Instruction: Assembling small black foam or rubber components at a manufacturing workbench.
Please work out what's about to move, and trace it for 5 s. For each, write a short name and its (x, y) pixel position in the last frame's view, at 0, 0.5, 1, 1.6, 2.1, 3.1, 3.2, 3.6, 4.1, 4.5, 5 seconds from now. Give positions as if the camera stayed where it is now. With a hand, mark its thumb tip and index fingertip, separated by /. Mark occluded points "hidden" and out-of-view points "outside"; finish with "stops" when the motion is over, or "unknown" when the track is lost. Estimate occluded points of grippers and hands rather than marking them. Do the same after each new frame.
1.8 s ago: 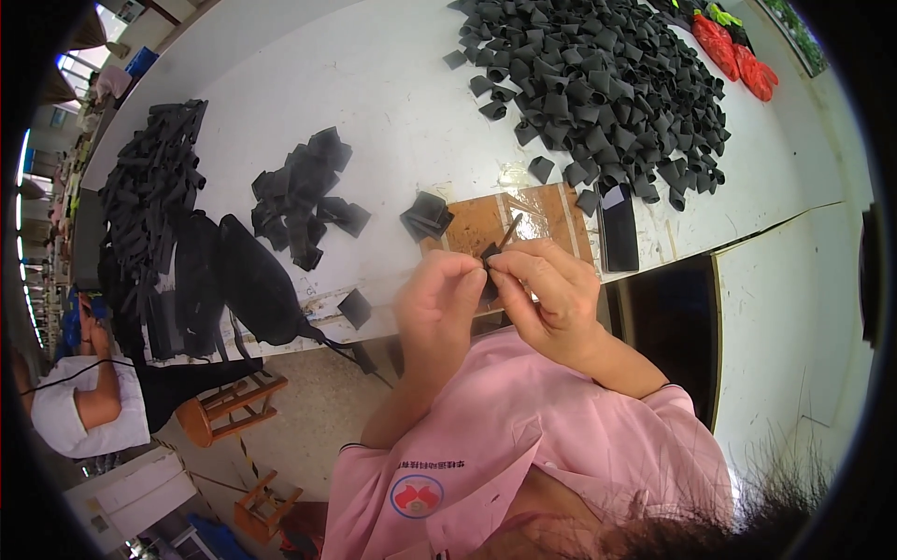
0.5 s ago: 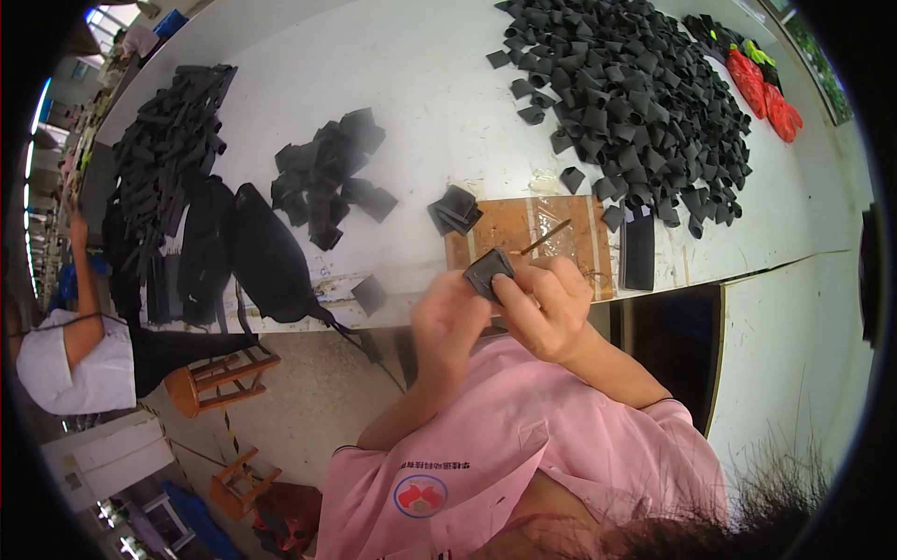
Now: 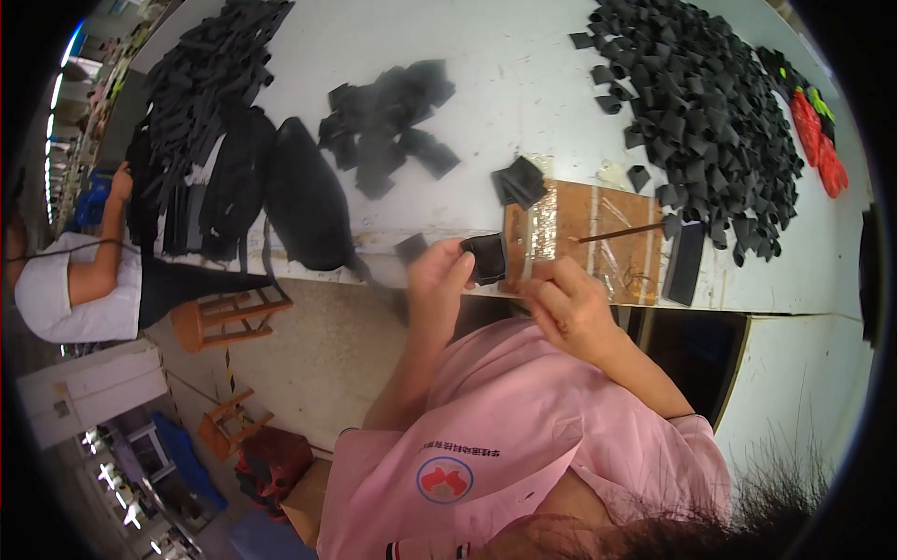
black rubber sleeve piece: (485, 259) (417, 246) (409, 252) stops
black rubber sleeve piece: hidden hidden hidden (533, 165) (555, 251) (559, 236) (573, 238) (609, 259) (617, 232) (620, 222) (612, 226)
left hand: (466, 253)/(471, 246) (426, 260)/(407, 239) (502, 225)/(493, 201) (529, 179)/(526, 173) (526, 247)/(540, 237) (556, 248)/(552, 240) (565, 247)/(553, 234) (588, 247)/(592, 239) (601, 218)/(604, 194) (599, 209)/(610, 203) (590, 214)/(593, 201)
right hand: (536, 305)/(532, 292) (544, 301)/(542, 294) (555, 303)/(555, 295) (563, 269)/(565, 253) (568, 218)/(562, 229) (571, 256)/(575, 246) (586, 254)/(590, 245) (633, 256)/(628, 267) (630, 214)/(620, 230) (623, 244)/(645, 222) (623, 236)/(632, 233)

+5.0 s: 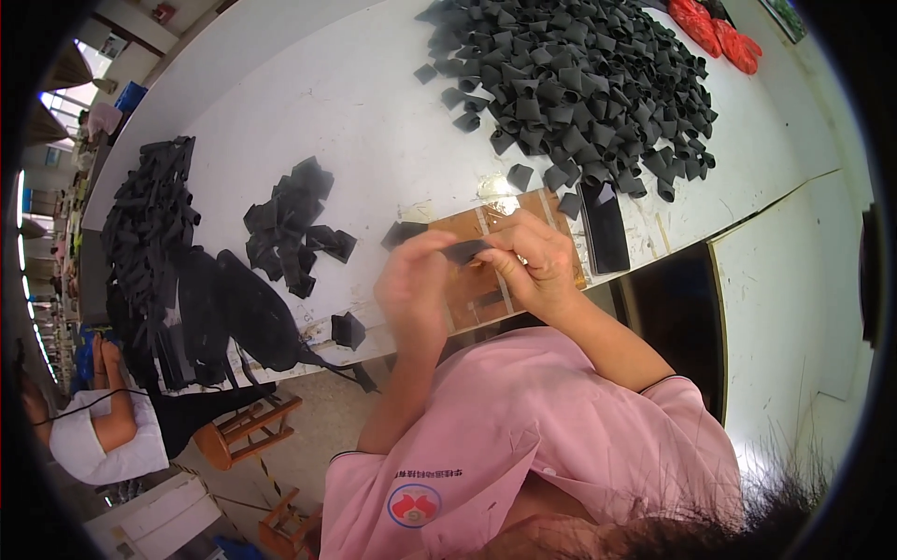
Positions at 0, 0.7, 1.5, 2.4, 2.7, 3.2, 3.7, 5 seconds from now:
black rubber sleeve piece: (465, 251) (477, 226) hidden hidden hidden hidden hidden hidden
black rubber sleeve piece: (406, 234) (406, 234) (469, 264) (472, 260) (486, 285) (474, 259) (482, 249) (476, 240)
left hand: (437, 252)/(437, 239) (441, 256)/(439, 255) (471, 278)/(469, 276) (462, 273)/(457, 269) (471, 286)/(464, 270) (439, 248)/(447, 244) (461, 244)/(454, 218) (463, 246)/(464, 236)
right hand: (483, 254)/(490, 247) (502, 213)/(504, 208) (478, 280)/(481, 267) (488, 277)/(487, 264) (499, 273)/(496, 269) (480, 220)/(492, 254) (483, 228)/(496, 252) (487, 246)/(481, 239)

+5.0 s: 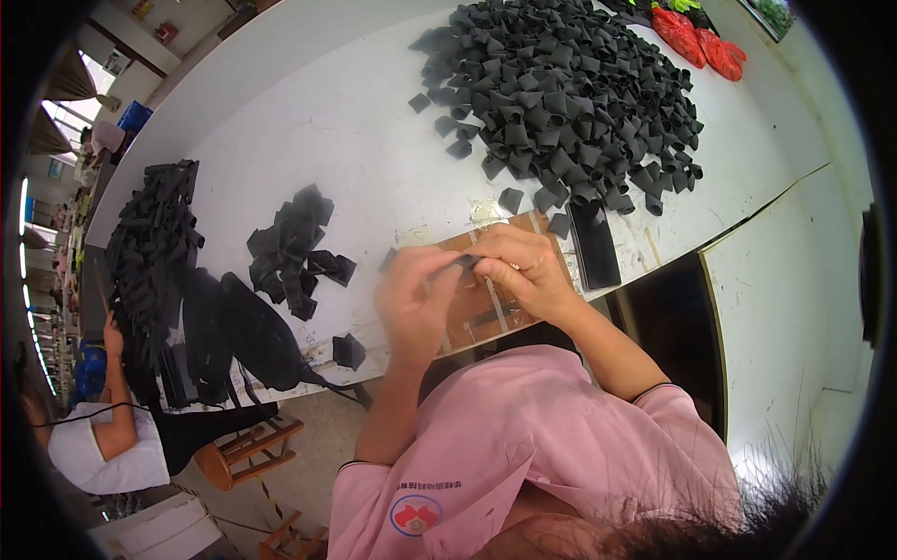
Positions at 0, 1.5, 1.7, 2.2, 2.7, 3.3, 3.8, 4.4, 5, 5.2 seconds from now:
black rubber sleeve piece: (388, 259) (452, 316) (464, 336) (487, 329) (471, 299) (465, 306) (471, 299) (463, 287) (482, 271) (450, 269)
left hand: (454, 268)/(454, 258) (422, 294)/(425, 293) (445, 308)/(460, 306) (462, 325)/(466, 319) (481, 306)/(482, 306) (463, 303)/(465, 303) (459, 303)/(450, 293) (435, 279)/(445, 272) (465, 273)/(463, 247) (419, 268)/(426, 261)
right hand: (476, 267)/(470, 261) (466, 330)/(461, 305) (468, 344)/(458, 318) (492, 321)/(482, 322) (487, 311)/(492, 303) (488, 293)/(486, 289) (480, 299)/(484, 290) (473, 250)/(485, 274) (472, 294)/(482, 256) (466, 286)/(478, 260)

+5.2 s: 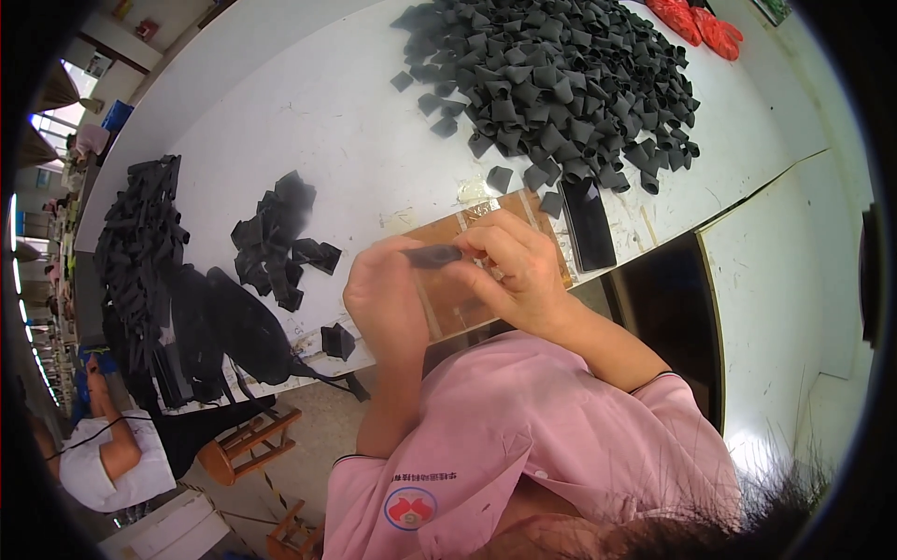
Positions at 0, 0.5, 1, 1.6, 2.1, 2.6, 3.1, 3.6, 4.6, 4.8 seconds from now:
black rubber sleeve piece: (433, 256) (440, 254) (462, 248) (464, 239) (400, 249) (419, 304) (404, 336) (387, 333) (388, 323) (384, 325)
left hand: (400, 257)/(407, 249) (437, 260)/(436, 245) (456, 256)/(461, 254) (461, 248)/(466, 233) (376, 242)/(389, 225) (405, 303)/(411, 294) (389, 327)/(399, 329) (382, 326)/(388, 332) (374, 319)/(380, 325) (376, 321)/(379, 329)
right hand: (450, 274)/(462, 247) (463, 257)/(467, 247) (476, 251)/(480, 246) (470, 250)/(474, 244) (479, 253)/(477, 237) (441, 294)/(423, 278) (419, 321)/(402, 319) (389, 324)/(377, 314) (381, 309)/(384, 310) (374, 310)/(381, 316)

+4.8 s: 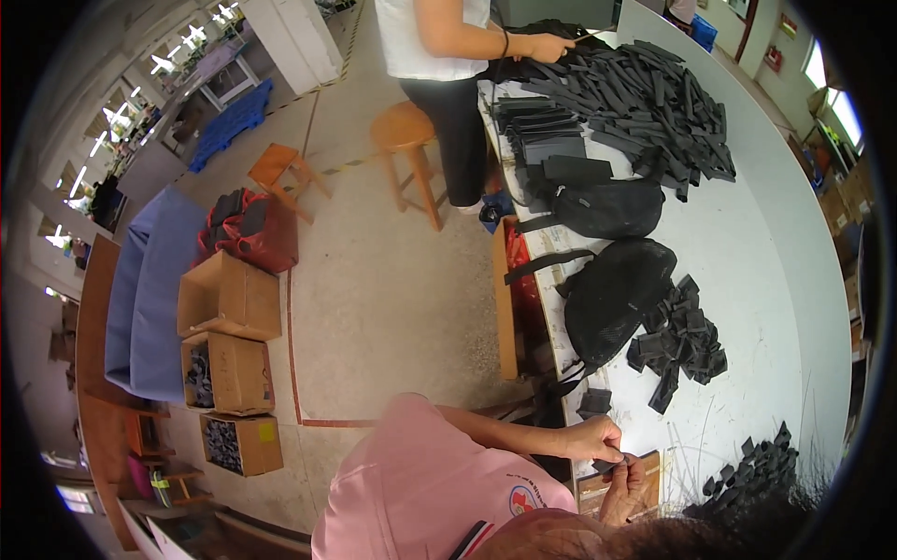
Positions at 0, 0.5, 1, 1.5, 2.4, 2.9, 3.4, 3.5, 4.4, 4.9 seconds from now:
black rubber sleeve piece: (610, 463) (612, 451) (609, 457) (605, 436) hidden hidden hidden hidden (601, 405) (601, 405)
bunch of black rubber pieces: (697, 350) (697, 350) (697, 350) (697, 350) (697, 350) (691, 347) (689, 339) (689, 349) (659, 460) (658, 474)
black rubber sleeve piece: hidden hidden hidden hidden hidden hidden hidden hidden (680, 397) (661, 470)
left hand: (618, 461)/(606, 457) (624, 441)/(614, 442) (622, 443)/(617, 439) (608, 425)/(605, 430) (611, 400)/(617, 387) (693, 386)/(710, 357) (703, 354)/(701, 353) (701, 366)/(699, 366) (630, 483)/(651, 483) (664, 412)/(666, 411)
right hand: (624, 458)/(615, 460) (622, 456)/(624, 453) (613, 458)/(617, 453) (609, 475)/(614, 471) (595, 486)/(597, 482) (589, 507)/(598, 503) (590, 507)/(598, 502) (589, 506)/(598, 502) (597, 501)/(604, 499) (600, 501)/(607, 499)

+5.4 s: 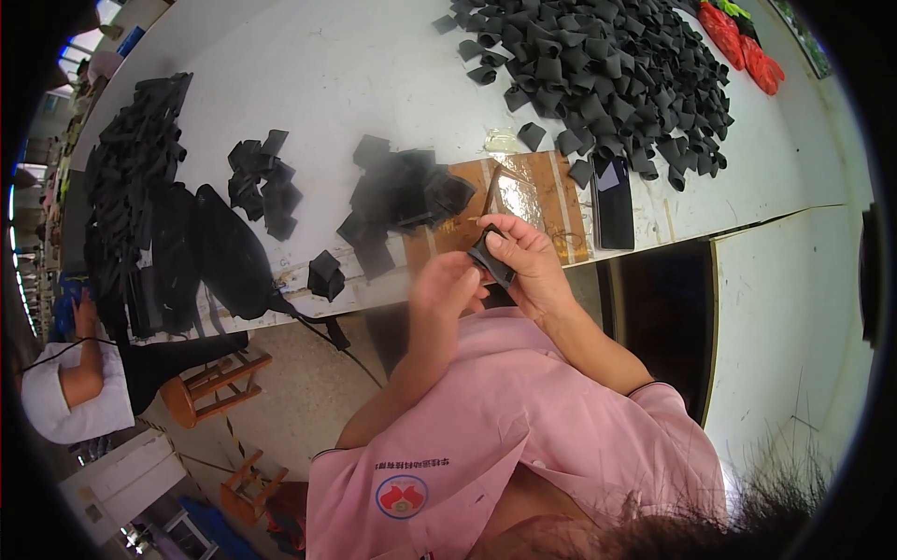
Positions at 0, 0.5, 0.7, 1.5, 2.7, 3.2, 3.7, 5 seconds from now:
black rubber sleeve piece: (492, 255) (487, 251) (483, 236) (491, 207) (480, 187) (534, 119) hidden hidden
black rubber sleeve piece: (370, 151) (370, 151) (370, 151) (370, 151) (370, 151) (370, 151) (385, 153) (422, 210)
left hand: (469, 270)/(467, 257) (474, 262)/(472, 259) (479, 259)/(473, 252) (457, 201)/(463, 181) (430, 191)/(431, 181) (431, 182)/(431, 181) (373, 148)/(360, 150) (405, 209)/(405, 198)
right hand: (491, 237)/(481, 226) (493, 254)/(499, 237) (484, 263)/(491, 249) (505, 168)/(507, 201) (492, 201)/(507, 192) (554, 134)/(543, 137) (513, 213)/(504, 229) (435, 215)/(432, 205)

